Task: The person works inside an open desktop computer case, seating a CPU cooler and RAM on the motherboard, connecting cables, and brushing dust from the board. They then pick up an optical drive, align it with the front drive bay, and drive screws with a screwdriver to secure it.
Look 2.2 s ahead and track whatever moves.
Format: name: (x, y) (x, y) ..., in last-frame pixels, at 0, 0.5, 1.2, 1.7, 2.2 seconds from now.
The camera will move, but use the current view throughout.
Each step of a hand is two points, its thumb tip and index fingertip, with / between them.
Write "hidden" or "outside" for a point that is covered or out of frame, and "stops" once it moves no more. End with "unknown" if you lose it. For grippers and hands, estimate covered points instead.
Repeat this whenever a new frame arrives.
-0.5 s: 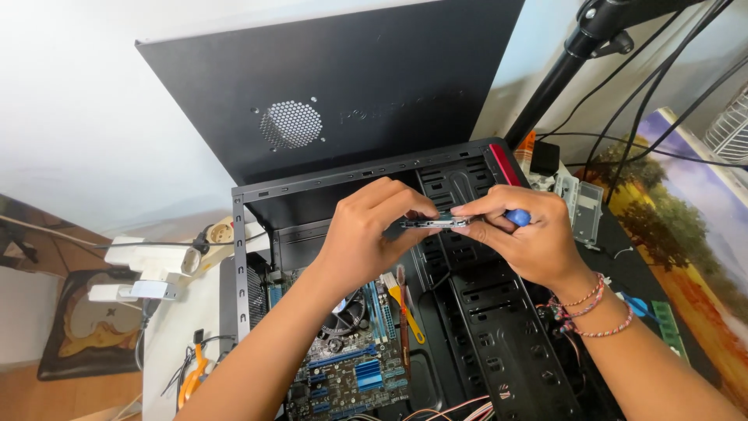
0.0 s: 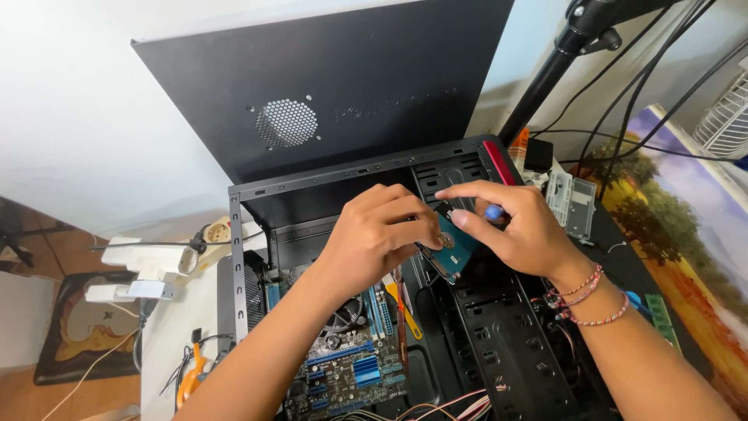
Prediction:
teal 2.5-inch hard drive: (448, 248) (452, 248) (439, 236) (427, 224) (386, 218)
blue-handled screwdriver: (494, 214) (490, 210) (508, 206) (496, 208) (502, 199)
left hand: (419, 250)/(430, 245) (418, 256)/(434, 247) (419, 207)/(424, 195) (430, 240)/(425, 226) (378, 227)/(384, 211)
right hand: (458, 217)/(446, 198) (453, 214)/(461, 216) (458, 212)/(464, 212) (454, 213)/(456, 208) (468, 188)/(465, 187)

